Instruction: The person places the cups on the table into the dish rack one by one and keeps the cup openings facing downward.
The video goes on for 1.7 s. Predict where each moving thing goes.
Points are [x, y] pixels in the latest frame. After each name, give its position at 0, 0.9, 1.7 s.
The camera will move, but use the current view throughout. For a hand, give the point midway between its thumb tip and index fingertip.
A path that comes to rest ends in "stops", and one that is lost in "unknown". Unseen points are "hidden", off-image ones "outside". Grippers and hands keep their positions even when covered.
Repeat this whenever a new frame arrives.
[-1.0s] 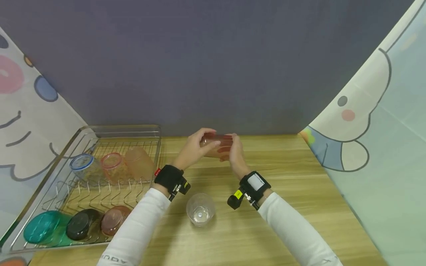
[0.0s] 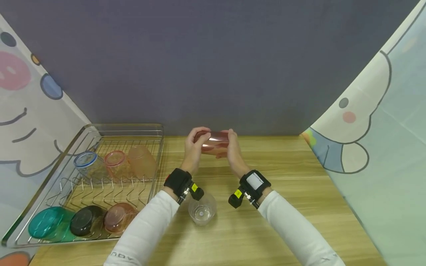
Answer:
translucent reddish-brown cup: [213, 143] [199, 135] hidden
left hand: [208, 132] [192, 122] unknown

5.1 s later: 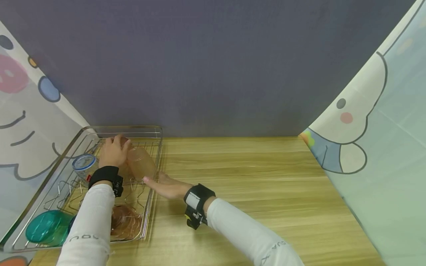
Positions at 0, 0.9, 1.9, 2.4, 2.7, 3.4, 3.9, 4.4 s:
left hand: [118, 137] [115, 135] [85, 136] [107, 125] [133, 131] [166, 143] [174, 146] [179, 149]
right hand: [148, 176] [148, 177] [151, 178] [158, 172] [162, 176] [182, 175] [205, 173] [180, 216]

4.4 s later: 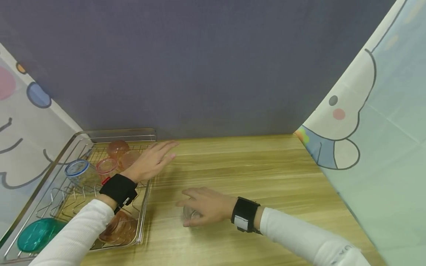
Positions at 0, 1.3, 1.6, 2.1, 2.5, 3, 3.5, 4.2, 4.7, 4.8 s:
clear colorless cup: [193, 213] [237, 189] [244, 187] [235, 182] [220, 165] [212, 157] [213, 154] [218, 157] [211, 149] [210, 150]
left hand: [174, 151] [165, 144] [163, 140] [163, 131] [179, 128] [199, 132] [218, 150] [217, 151] [210, 141] [208, 138]
right hand: [177, 218] [228, 185] [235, 178] [230, 171] [220, 151] [220, 142] [217, 142] [216, 146] [217, 139] [217, 139]

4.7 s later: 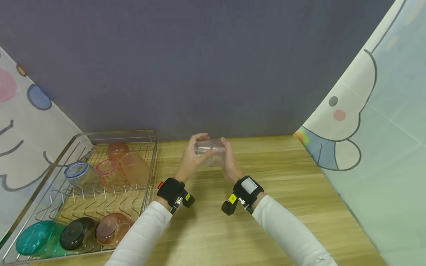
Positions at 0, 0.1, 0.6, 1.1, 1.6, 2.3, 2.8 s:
clear colorless cup: [210, 151] [210, 152] [208, 152] [203, 151] [196, 149] [179, 134] [164, 129]
left hand: [210, 143] [207, 140] [202, 139] [194, 139] [188, 136] [170, 123] [153, 117]
right hand: [217, 140] [217, 141] [218, 139] [221, 137] [225, 138] [213, 139] [199, 144]

